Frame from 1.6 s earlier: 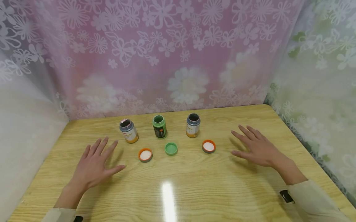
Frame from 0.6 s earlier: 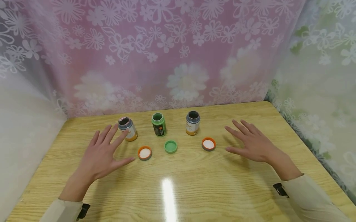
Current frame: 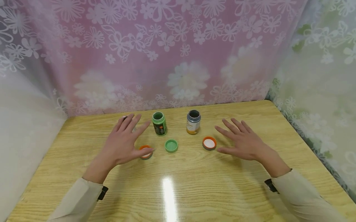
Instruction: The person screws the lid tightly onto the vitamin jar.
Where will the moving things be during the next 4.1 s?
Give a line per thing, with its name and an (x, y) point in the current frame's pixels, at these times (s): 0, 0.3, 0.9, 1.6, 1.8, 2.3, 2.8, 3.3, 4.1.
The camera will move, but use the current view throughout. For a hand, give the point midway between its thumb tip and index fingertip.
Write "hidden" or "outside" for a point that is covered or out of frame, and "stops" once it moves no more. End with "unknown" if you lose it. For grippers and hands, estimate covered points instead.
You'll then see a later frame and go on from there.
left hand: (155, 135) (168, 130) (189, 117) (197, 119) (198, 121) (199, 122) stops

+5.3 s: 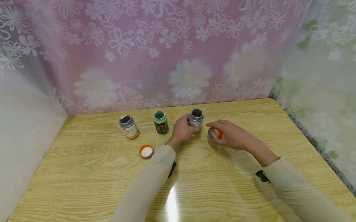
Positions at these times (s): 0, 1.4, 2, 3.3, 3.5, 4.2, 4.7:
gray jar lid with orange inside: (215, 133) (207, 102) (201, 105) (196, 111) stops
right hand: (213, 134) (207, 101) (204, 104) (202, 115) (202, 115) (200, 110) (197, 116)

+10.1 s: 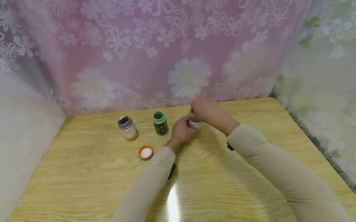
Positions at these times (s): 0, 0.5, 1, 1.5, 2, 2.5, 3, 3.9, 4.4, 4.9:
left hand: (201, 123) (201, 124) (201, 125) (200, 125) (201, 124) (201, 124) (200, 124) (199, 123) (194, 115) (168, 105)
right hand: (196, 116) (190, 111) (196, 119) (194, 116) (192, 117) (196, 118) (194, 117) (194, 116) (195, 110) (188, 119)

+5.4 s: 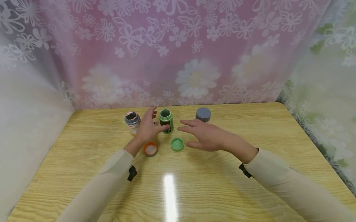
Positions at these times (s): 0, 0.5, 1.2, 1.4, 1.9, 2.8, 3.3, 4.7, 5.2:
green jar lid: (177, 144) (177, 144) (177, 145) (176, 146) (175, 145) (174, 123) (169, 109) (165, 109) (165, 111)
left hand: (167, 115) (170, 118) (172, 120) stops
right hand: (186, 137) (179, 146) (177, 149) (177, 149) (176, 147) (174, 126) (168, 111) (168, 112) (168, 115)

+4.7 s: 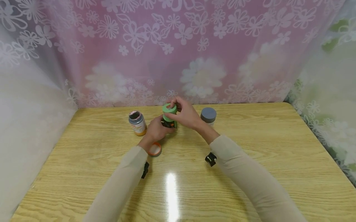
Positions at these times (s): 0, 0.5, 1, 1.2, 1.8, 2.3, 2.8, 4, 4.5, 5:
green jar lid: (170, 109) (169, 111) (169, 112) (169, 112) (168, 115) (167, 114) (165, 115) (167, 113) (167, 114) hidden
right hand: (173, 112) (173, 115) (170, 109) (169, 111) (170, 118) (168, 117) (168, 116) (165, 115) (168, 116) (168, 115)

